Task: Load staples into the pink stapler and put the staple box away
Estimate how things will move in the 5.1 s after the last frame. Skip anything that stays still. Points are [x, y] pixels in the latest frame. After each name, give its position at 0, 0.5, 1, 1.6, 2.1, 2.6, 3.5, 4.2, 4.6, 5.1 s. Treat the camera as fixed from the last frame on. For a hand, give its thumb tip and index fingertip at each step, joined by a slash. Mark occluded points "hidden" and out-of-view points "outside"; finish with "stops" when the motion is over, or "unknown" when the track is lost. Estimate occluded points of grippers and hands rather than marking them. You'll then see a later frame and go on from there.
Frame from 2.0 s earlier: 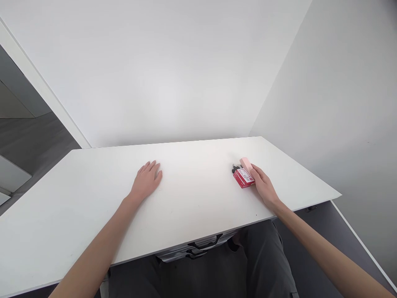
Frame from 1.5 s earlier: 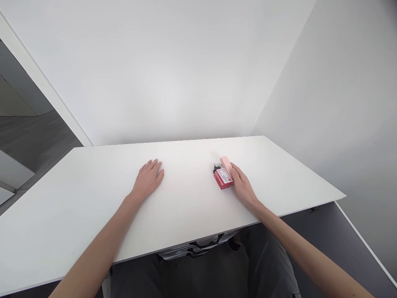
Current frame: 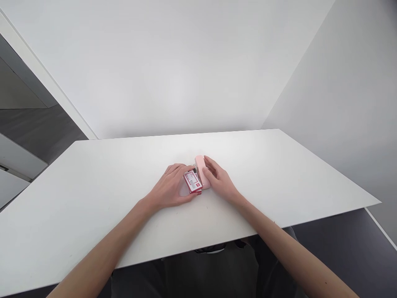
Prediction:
red and white staple box: [193, 180] [195, 180] [197, 184] [197, 182] [195, 179] [130, 162] [94, 186] [95, 190] [96, 194] [96, 194]
red and white staple box: [195, 190] [196, 189] [198, 193] [198, 190] [197, 187] [135, 165] [105, 188] [106, 186] [110, 185] [110, 185]
red and white staple box: [196, 193] [197, 193] [197, 196] [198, 192] [197, 190] [141, 166] [121, 177] stops
left hand: [197, 193]/[197, 171] [197, 194]/[198, 172] [197, 197]/[201, 176] [197, 193]/[197, 173] [196, 192]/[194, 169] [142, 168]/[131, 152] [109, 191]/[97, 172] [117, 193]/[110, 173] [150, 185]/[151, 171] [193, 174]/[197, 166]

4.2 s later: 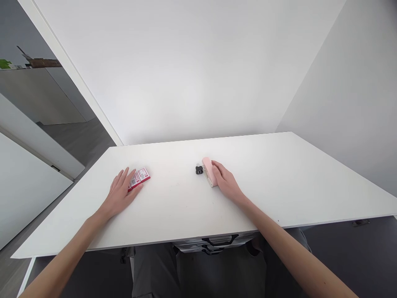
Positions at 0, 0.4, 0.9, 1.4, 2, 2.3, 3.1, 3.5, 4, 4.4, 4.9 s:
black binder clips: [199, 170] [199, 170] [199, 169] [168, 164] [150, 169] stops
left hand: [140, 186]/[135, 170] [165, 181]/[166, 169] [201, 172]/[205, 166] [169, 165]/[171, 161] [150, 168]/[152, 165] [178, 172]/[179, 166] [205, 175]/[206, 173] [208, 178]/[207, 176] [210, 182]/[206, 182] stops
right hand: [214, 167]/[210, 161] [214, 166]/[210, 160] [212, 166]/[209, 160] [212, 166]/[209, 161] [210, 175]/[207, 162] [212, 175]/[209, 167] [209, 177]/[207, 171] stops

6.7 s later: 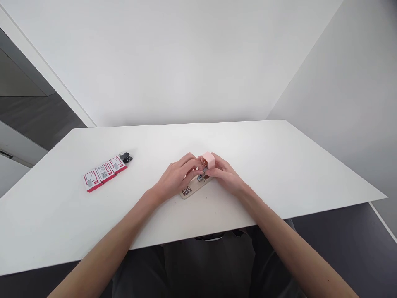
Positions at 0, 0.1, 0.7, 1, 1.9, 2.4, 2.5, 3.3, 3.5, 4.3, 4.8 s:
pink stapler: [204, 171] [205, 171] [199, 167] [200, 164] [199, 163] [198, 164] [197, 163] [149, 148] [145, 147] stops
red and white staple box: [117, 165] [117, 165] [117, 165] [117, 165] [117, 165] [117, 165] [117, 165] [117, 165] [128, 166] [167, 171] [199, 160]
strip of metal staples: hidden [193, 167] [170, 143] [171, 145] [175, 146] [199, 161] [206, 157] [212, 153] [210, 155] [211, 157] [209, 159]
left hand: [198, 170]/[200, 173] [198, 168]/[199, 170] [169, 140]/[170, 147] [170, 141]/[170, 148] [174, 143]/[174, 150] [198, 160]/[197, 157] [198, 162]/[198, 153] [156, 147]/[153, 142] [151, 156]/[131, 137] [174, 184]/[162, 157] [206, 166]/[193, 145]
right hand: [206, 171]/[202, 166] [205, 170]/[203, 165] [200, 170]/[197, 161] [200, 167]/[200, 158] [199, 168]/[197, 150] [204, 165]/[201, 165] [207, 162]/[205, 162] [213, 157]/[211, 159] [211, 158]/[210, 160] [214, 156]/[208, 164] [214, 160]/[206, 166]

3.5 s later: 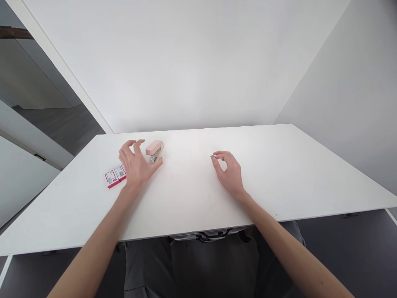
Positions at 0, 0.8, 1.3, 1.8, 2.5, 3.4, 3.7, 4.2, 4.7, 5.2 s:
red and white staple box: [143, 166] [175, 170] [203, 161] [204, 159] [201, 155] [201, 156] [200, 156] [201, 156] [205, 157] [208, 161]
left hand: [161, 158]/[145, 141] [180, 182]/[170, 158] [209, 167]/[198, 148] [199, 152]/[198, 154] [196, 151]/[193, 148] [194, 152]/[191, 149] [194, 153]/[192, 150] [192, 153]/[190, 149] [200, 156]/[201, 149] [210, 165]/[211, 155]
right hand: [214, 159]/[213, 161] [216, 157]/[211, 165] [215, 160]/[208, 166] [221, 155]/[217, 163] [214, 156]/[211, 163] [216, 156]/[213, 162] [214, 158]/[211, 163] [218, 153]/[216, 155] [214, 156]/[214, 158] [216, 156]/[212, 157]

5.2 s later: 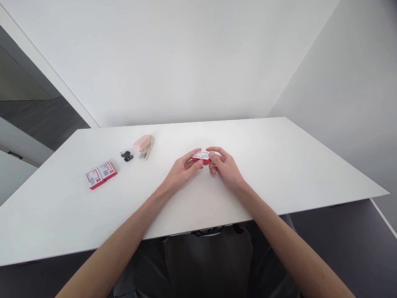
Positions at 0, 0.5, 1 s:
red and white staple box: [202, 157] [162, 173] [105, 190]
left hand: [204, 161]/[204, 150] [164, 181]/[159, 168] [111, 195]/[94, 186]

